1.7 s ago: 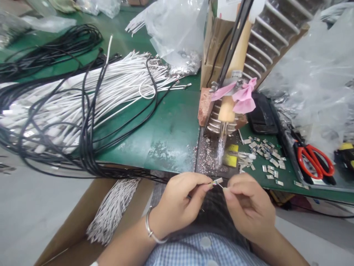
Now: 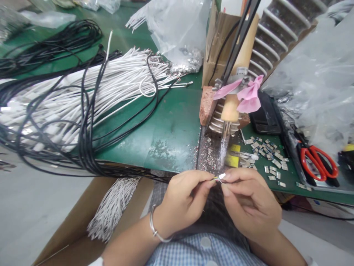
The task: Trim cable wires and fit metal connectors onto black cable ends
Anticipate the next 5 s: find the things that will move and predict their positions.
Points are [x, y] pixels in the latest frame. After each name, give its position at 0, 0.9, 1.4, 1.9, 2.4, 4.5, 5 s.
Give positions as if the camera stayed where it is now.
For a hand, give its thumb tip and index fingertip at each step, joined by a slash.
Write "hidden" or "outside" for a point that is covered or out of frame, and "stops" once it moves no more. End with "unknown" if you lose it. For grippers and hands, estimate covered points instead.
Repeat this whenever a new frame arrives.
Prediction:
left hand: [209, 182]/[217, 183] [205, 185]/[216, 183] [203, 186]/[217, 182] [202, 185]/[215, 181] [204, 185]/[214, 182] [140, 129]/[139, 128] [151, 78]/[148, 78]

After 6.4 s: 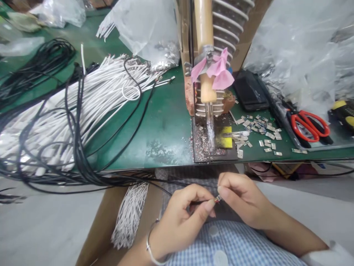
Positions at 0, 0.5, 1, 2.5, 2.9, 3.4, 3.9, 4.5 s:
left hand: [212, 203]/[212, 210] [210, 198]/[210, 202] [214, 199]/[210, 210] [215, 199]/[211, 203] [213, 197]/[211, 201] [215, 202]/[213, 206] [212, 206]/[213, 207] [204, 198]/[213, 200]
right hand: [218, 188]/[229, 202] [219, 189]/[228, 201] [218, 189]/[228, 200] [216, 188]/[226, 197] [216, 184]/[226, 195] [217, 189]/[222, 198] [216, 191]/[220, 202] [216, 184]/[224, 196]

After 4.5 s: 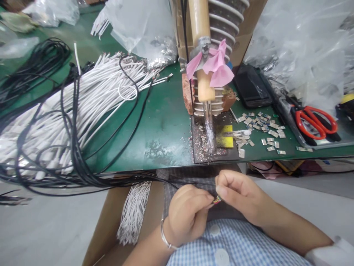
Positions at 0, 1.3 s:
black cable with metal connector: [216, 199] [212, 192]
left hand: [205, 201]/[214, 203] [206, 191]/[211, 193]

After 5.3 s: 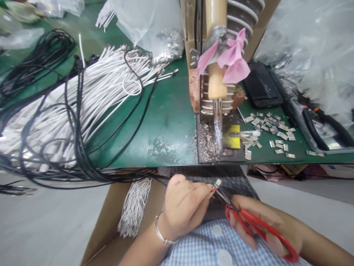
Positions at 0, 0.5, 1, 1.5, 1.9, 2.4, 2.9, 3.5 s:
black cable with metal connector: [215, 187] [217, 188] [221, 192] [220, 195] [217, 193] stops
red-handled scissors: [249, 221] [296, 168] [346, 110] stops
left hand: [207, 190]/[213, 190] [205, 191]/[213, 192] [212, 195]/[218, 198] [209, 196]/[219, 193] [209, 193]/[218, 191] [205, 192]/[217, 190] [213, 193]/[219, 195] [217, 190]/[218, 197]

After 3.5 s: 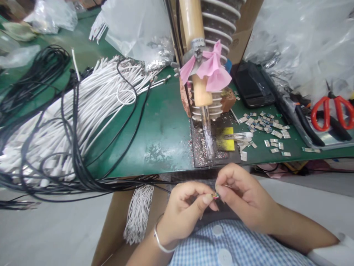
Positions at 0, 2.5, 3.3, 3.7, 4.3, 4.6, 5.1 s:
black cable with metal connector: [215, 196] [216, 203] [209, 199] [207, 200] [208, 195] [207, 193] [205, 193]
red-handled scissors: [332, 108] hidden [237, 213] [235, 215] [235, 210] [232, 206] [233, 208]
left hand: [213, 195]/[216, 202] [213, 209]/[212, 216] [205, 205]/[206, 210] [202, 204]/[205, 208] [203, 200]/[205, 205] stops

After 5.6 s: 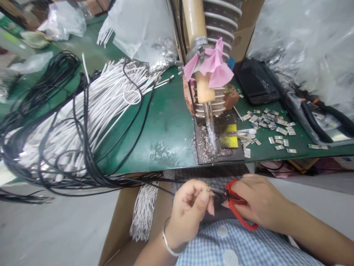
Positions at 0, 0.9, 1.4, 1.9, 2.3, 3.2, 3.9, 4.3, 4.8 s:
black cable with metal connector: [209, 189] [208, 184] [213, 187] [214, 188] [214, 187] [208, 180] [214, 185] [217, 187] [219, 190]
red-handled scissors: [233, 200] [233, 201] [244, 199] [247, 202] [242, 201] [233, 202] [244, 195] [247, 196] [250, 200]
left hand: [206, 192]/[209, 199] [204, 192]/[210, 193] [212, 194]/[216, 198] [210, 194]/[215, 203] [209, 193]/[214, 202] [207, 189]/[210, 190] [211, 192]/[214, 197] [214, 193]/[216, 201] [216, 194]/[218, 203]
right hand: [226, 198]/[236, 199] [222, 202]/[234, 202] [234, 199]/[247, 199] [233, 204]/[247, 201] [233, 203]/[244, 202] [218, 199]/[232, 207] [236, 189]/[245, 195] [240, 190]/[253, 198] [240, 194]/[252, 200]

